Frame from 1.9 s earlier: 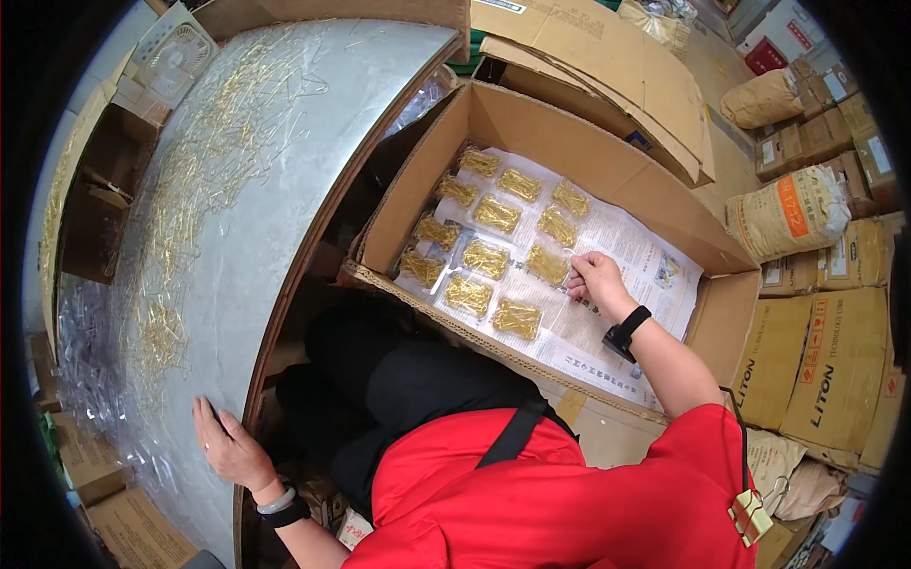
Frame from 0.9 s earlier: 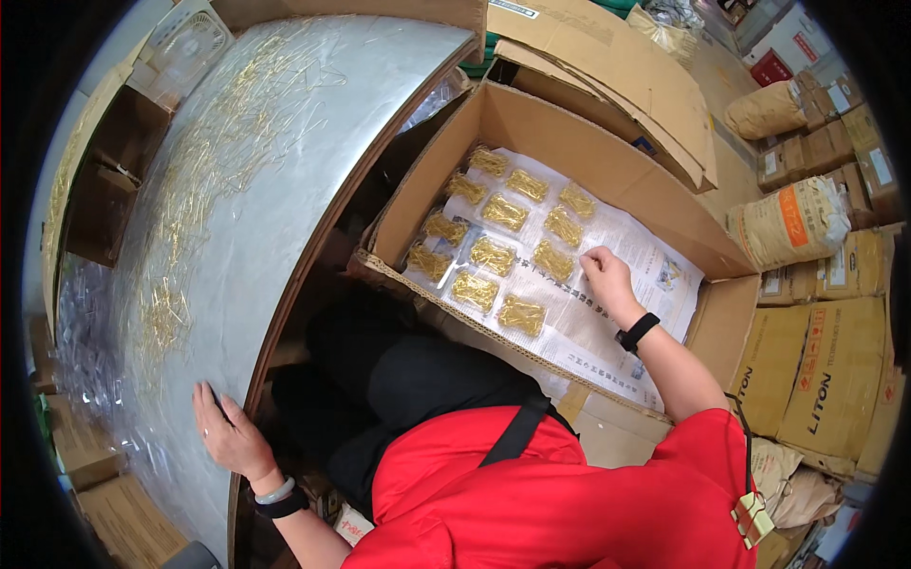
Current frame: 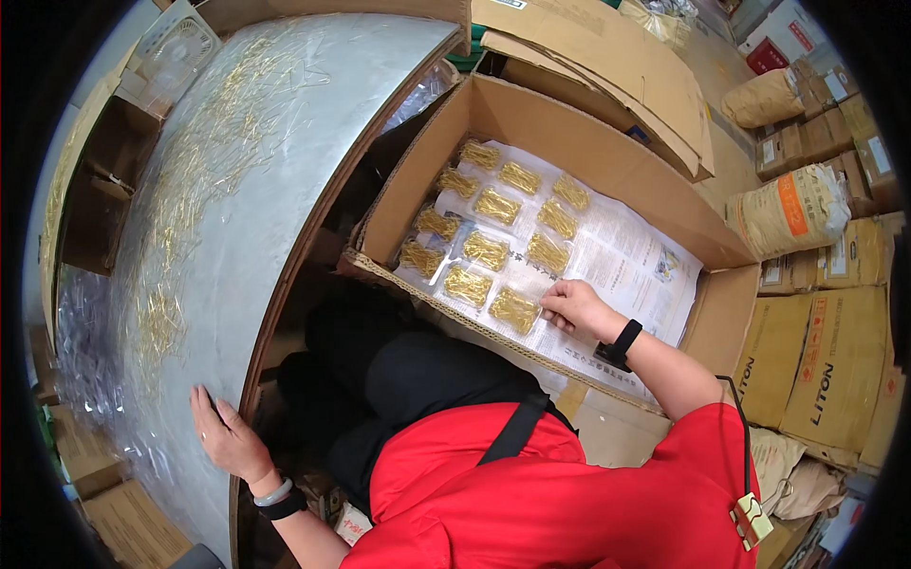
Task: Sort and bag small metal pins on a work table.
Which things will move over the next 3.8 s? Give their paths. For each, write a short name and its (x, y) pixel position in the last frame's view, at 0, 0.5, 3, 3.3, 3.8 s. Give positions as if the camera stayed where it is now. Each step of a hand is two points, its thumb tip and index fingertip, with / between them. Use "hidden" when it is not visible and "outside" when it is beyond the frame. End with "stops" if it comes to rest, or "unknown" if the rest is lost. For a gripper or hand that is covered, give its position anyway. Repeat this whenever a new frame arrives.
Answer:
clear packet of gold pins: (514, 310) (531, 300) hidden hidden hidden
small bunch of gold pins: hidden hidden (140, 364) (159, 330) (171, 352)
left hand: (215, 401)/(197, 387) (211, 409)/(193, 394) (258, 389)/(219, 381) (265, 383)/(222, 373) (271, 389)/(220, 382)
right hand: (540, 301)/(542, 310) (558, 288)/(559, 294) (207, 362)/(180, 334) (194, 316)/(177, 307) (234, 373)/(205, 338)

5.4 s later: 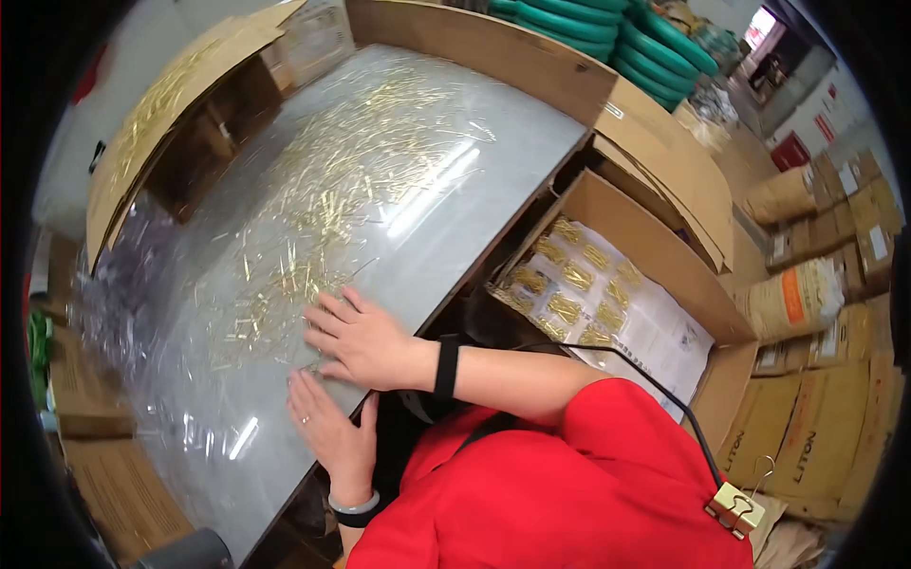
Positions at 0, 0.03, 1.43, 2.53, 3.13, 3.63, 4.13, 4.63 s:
small bunch of gold pins: (302, 296) (308, 288) (302, 347) (315, 349) (315, 345) (313, 356) stops
left hand: (375, 395)/(306, 371) (372, 394)/(304, 370) (386, 388)/(321, 366) (356, 376)/(311, 359) (355, 375)/(310, 359) (372, 375)/(306, 361) (370, 371)/(300, 361) (364, 376)/(319, 352)
right hand: (327, 358)/(316, 311) (323, 360)/(313, 313) (347, 363)/(323, 344) (350, 309)/(313, 307) (303, 305)/(282, 311) (405, 299)/(392, 277) (374, 315)/(347, 301) (338, 311)/(311, 314)

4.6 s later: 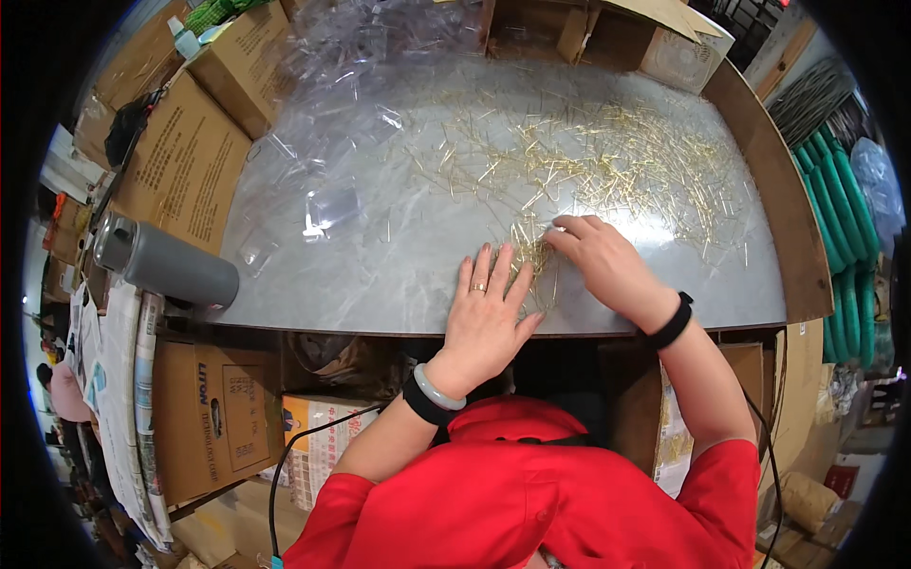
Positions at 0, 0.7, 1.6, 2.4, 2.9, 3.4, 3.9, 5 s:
small bunch of gold pins: (531, 257) (531, 270) (532, 263) (526, 271) (532, 278) (520, 290) (531, 285) (537, 297)
left hand: (536, 315)/(526, 264) (527, 315)/(524, 269) (518, 300)/(515, 260) (529, 317)/(513, 262) (527, 317)/(526, 271) (522, 317)/(503, 258) (523, 310)/(523, 270) (524, 317)/(528, 273)
right hand: (577, 255)/(553, 234) (568, 272)/(542, 253) (559, 253)/(537, 234) (548, 256)/(542, 236) (555, 290)/(560, 245) (557, 306)/(539, 285) (536, 280)/(555, 246) (540, 330)/(544, 275)

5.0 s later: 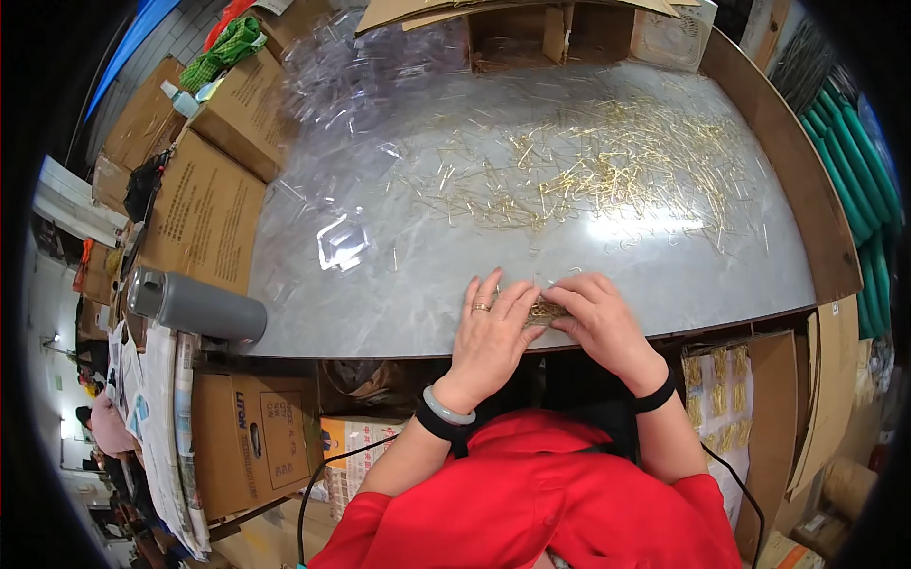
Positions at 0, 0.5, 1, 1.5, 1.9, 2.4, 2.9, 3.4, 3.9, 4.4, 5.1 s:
small bunch of gold pins: (542, 309) (517, 304) (510, 312) (500, 301) (503, 303) (524, 308) (532, 295) (536, 304) (534, 309) (520, 309) (510, 309)
left hand: (535, 329)/(534, 286) (518, 315)/(511, 273) (499, 303)/(495, 270) (474, 325)/(462, 293) (470, 307)/(478, 279) (521, 336)/(498, 266) (535, 323)/(525, 273) (538, 340)/(527, 276) (527, 335)/(528, 272) (517, 328)/(515, 257) (513, 353)/(482, 273)
right hand: (552, 340)/(550, 286) (525, 325)/(517, 283) (518, 336)/(515, 291) (520, 328)/(517, 282) (531, 317)/(522, 287) (546, 328)/(550, 272) (557, 309)/(552, 283) (561, 333)/(546, 318) (554, 327)/(539, 275) (538, 323)/(524, 278) (538, 319)/(529, 283)

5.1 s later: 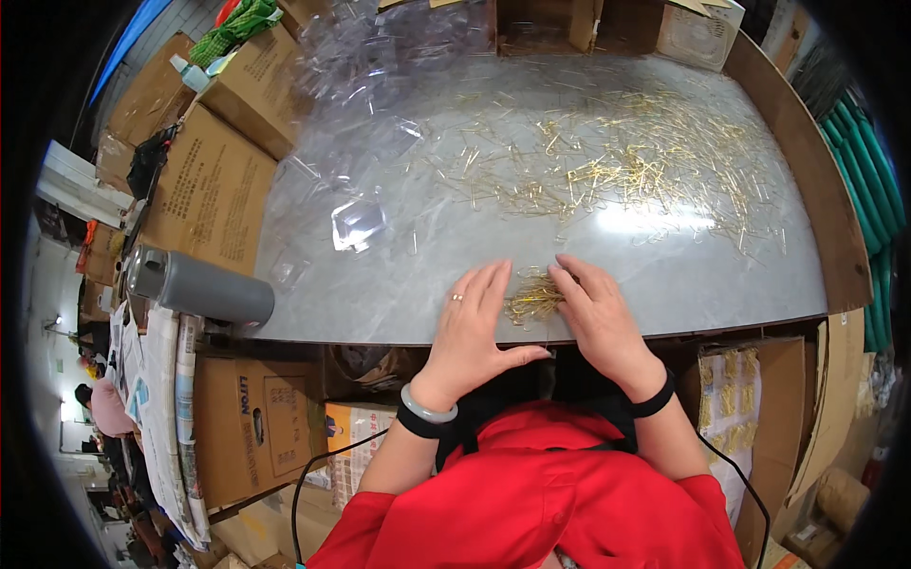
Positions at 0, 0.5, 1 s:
left hand: (535, 344)/(508, 260) (517, 319)/(509, 280) (520, 309)/(520, 280)

